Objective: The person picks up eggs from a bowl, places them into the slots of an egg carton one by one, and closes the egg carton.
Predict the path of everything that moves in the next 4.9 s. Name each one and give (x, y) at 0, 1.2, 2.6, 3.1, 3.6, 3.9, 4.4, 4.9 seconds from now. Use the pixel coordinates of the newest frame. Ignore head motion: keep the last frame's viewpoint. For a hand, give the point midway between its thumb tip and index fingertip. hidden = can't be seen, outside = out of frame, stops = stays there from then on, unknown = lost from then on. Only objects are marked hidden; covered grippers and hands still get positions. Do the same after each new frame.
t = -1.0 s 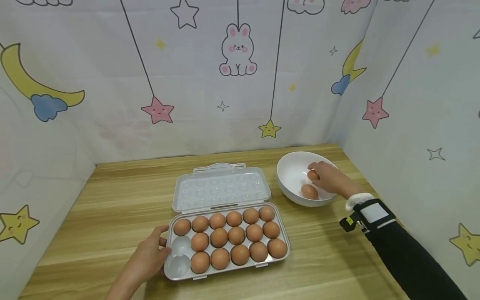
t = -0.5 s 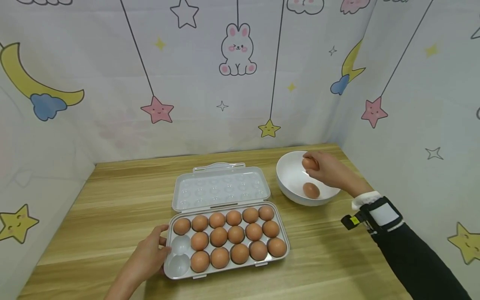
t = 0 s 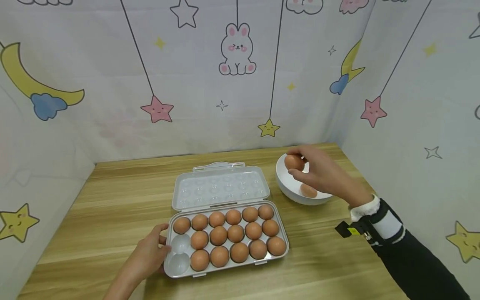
brown egg: (294, 163) (187, 214) hidden hidden (178, 245) stops
right hand: (283, 164) (181, 215) unknown

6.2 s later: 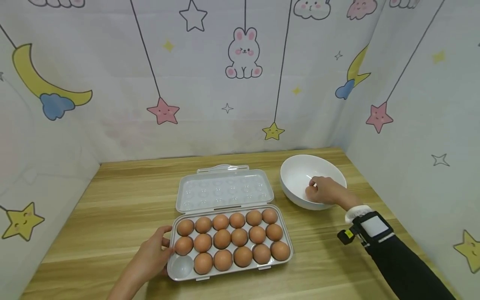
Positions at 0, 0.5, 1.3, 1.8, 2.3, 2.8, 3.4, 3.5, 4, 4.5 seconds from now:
brown egg: (311, 193) (308, 177) (269, 186) (232, 206) (192, 244) (179, 267) (179, 269) (179, 269) (183, 266) (183, 266)
left hand: (171, 237) (171, 237) (171, 237) (171, 237) (171, 237) (171, 236) (171, 237) (171, 237) (168, 229) (173, 196)
right hand: (304, 189) (298, 174) (260, 185) (225, 207) (189, 247) (177, 265) (176, 270) (175, 270) (195, 245) (247, 181)

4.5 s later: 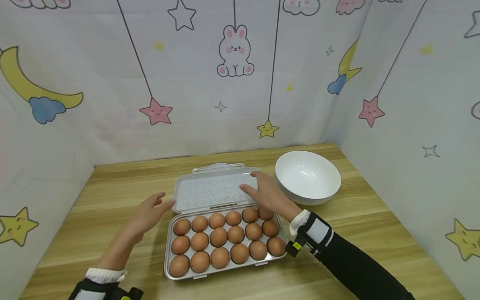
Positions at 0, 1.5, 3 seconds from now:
plastic egg carton with hinged lid: (223, 220) (223, 222) (226, 235)
left hand: (167, 196) (157, 181) (200, 258)
right hand: (241, 179) (272, 164) (254, 246)

